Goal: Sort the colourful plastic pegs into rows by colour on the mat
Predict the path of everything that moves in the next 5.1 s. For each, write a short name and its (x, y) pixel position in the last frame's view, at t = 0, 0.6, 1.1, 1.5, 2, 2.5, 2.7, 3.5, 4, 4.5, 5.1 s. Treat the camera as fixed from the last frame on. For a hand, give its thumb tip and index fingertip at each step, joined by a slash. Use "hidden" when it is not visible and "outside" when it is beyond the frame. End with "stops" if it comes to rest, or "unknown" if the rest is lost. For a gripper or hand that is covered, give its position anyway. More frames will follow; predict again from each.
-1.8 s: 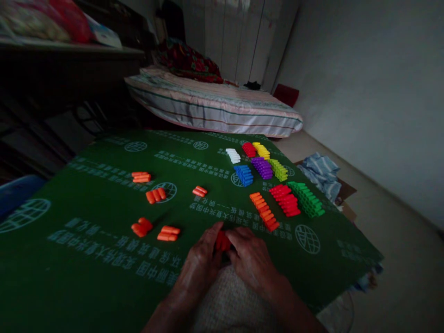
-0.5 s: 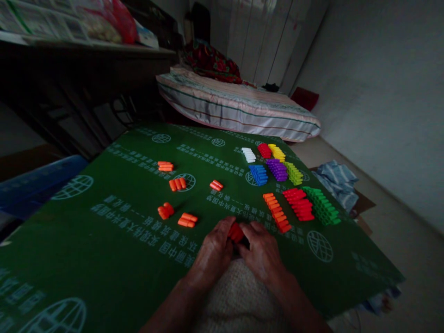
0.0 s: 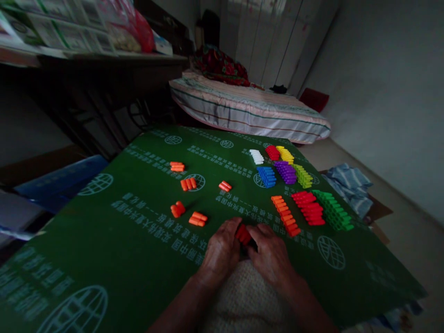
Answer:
small orange peg bunch: (225, 187) (223, 187) (233, 200) (276, 196) (278, 198) (281, 199) (281, 199) hidden hidden hidden hidden
orange peg bunch: (198, 219) (198, 219) (198, 219) (198, 219) (198, 219) (198, 219) (198, 219) (259, 210) (289, 206) stops
left hand: (230, 240)/(241, 220) (230, 232)/(235, 222) (232, 229)/(236, 221) stops
right hand: (252, 247)/(243, 230) (223, 194)/(223, 187) (235, 202)/(232, 197) (273, 201)/(271, 194) unknown

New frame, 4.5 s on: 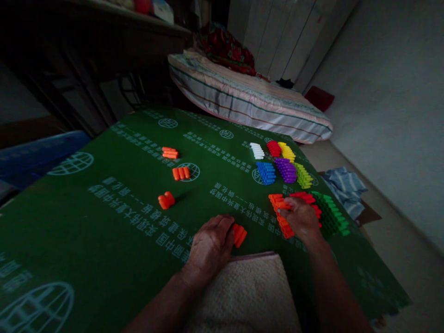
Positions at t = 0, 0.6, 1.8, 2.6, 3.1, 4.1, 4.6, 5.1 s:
orange peg bunch: (166, 200) (166, 200) (218, 206) (246, 209) (287, 214) hidden hidden hidden
orange peg bunch: (170, 153) (170, 153) (170, 153) (170, 153) (170, 153) (170, 153) (170, 153) (194, 167)
right hand: (280, 208)/(282, 202) (280, 209)/(282, 203) (213, 205)/(208, 205) (247, 213)/(244, 207) (284, 216)/(289, 206) (274, 199)/(275, 197) (176, 166)/(172, 157) (192, 172)/(188, 170)

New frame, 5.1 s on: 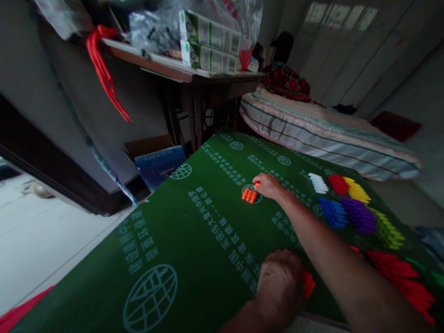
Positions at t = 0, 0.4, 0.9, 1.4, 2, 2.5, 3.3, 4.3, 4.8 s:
orange peg bunch: (308, 284) (308, 284) (308, 284) (308, 284) (308, 284) (308, 284) (308, 284) (308, 284) (308, 274)
orange peg bunch: (257, 184) (293, 229) (292, 231) (293, 240) (295, 248) (294, 250) (376, 288) (377, 292) hidden
right hand: (257, 188)/(253, 186) (292, 236)/(285, 222) (301, 241)/(292, 233) (299, 248)/(294, 245) (304, 261)/(295, 258) (302, 259)/(290, 251) (378, 293)/(379, 271) (384, 284)/(380, 273) (310, 295)/(300, 273)

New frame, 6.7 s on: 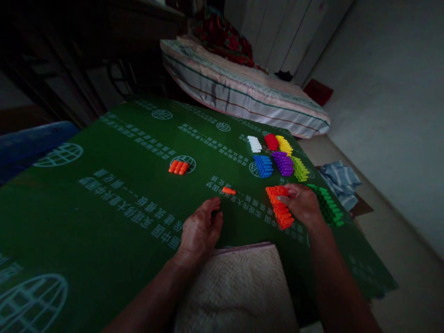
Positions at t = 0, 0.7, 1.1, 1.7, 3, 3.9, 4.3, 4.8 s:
right hand: (279, 196)/(282, 189) (278, 198)/(281, 190) (278, 199)/(281, 191) (279, 200)/(282, 193) (279, 199)/(283, 194) (283, 192)/(286, 191) (289, 190)/(289, 189) (234, 200)/(234, 195)

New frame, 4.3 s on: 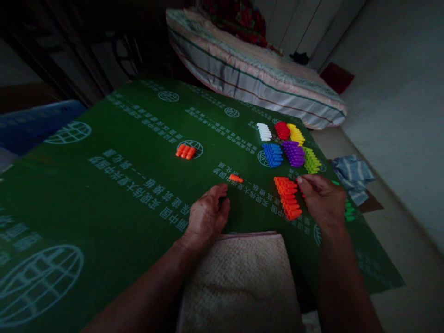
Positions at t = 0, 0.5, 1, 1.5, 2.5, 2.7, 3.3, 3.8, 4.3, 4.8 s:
orange peg bunch: (185, 152) (185, 152) (185, 152) (185, 152) (185, 152) (185, 152) (170, 158) (196, 167) (225, 177) (258, 188)
single orange peg: (236, 179) (234, 179) (259, 190) (296, 195) hidden hidden hidden hidden hidden hidden
left hand: (227, 201)/(226, 187) (225, 200)/(226, 188) (226, 199)/(225, 188) (227, 200)/(226, 188) (227, 200)/(227, 188) (225, 202)/(226, 190) (221, 210)/(228, 207) (223, 200)/(226, 197) (222, 199)/(226, 198) (225, 199)/(228, 192)
right hand: (299, 179)/(299, 180) (240, 187)/(240, 182) (257, 193)/(258, 182) (290, 196)/(308, 180) (308, 194)/(316, 185) (267, 186)/(268, 179) (169, 155)/(176, 154) (209, 170)/(202, 170) (212, 168)/(213, 164) (258, 193)/(255, 183)

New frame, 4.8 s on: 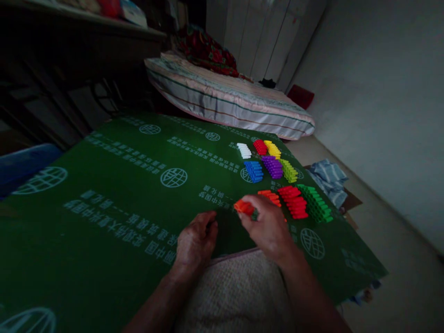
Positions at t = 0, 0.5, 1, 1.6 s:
orange peg bunch: (243, 207) (282, 215) stops
right hand: (244, 211)/(240, 202) (282, 218)/(286, 200) (280, 216)/(285, 199) (287, 209)/(293, 199)

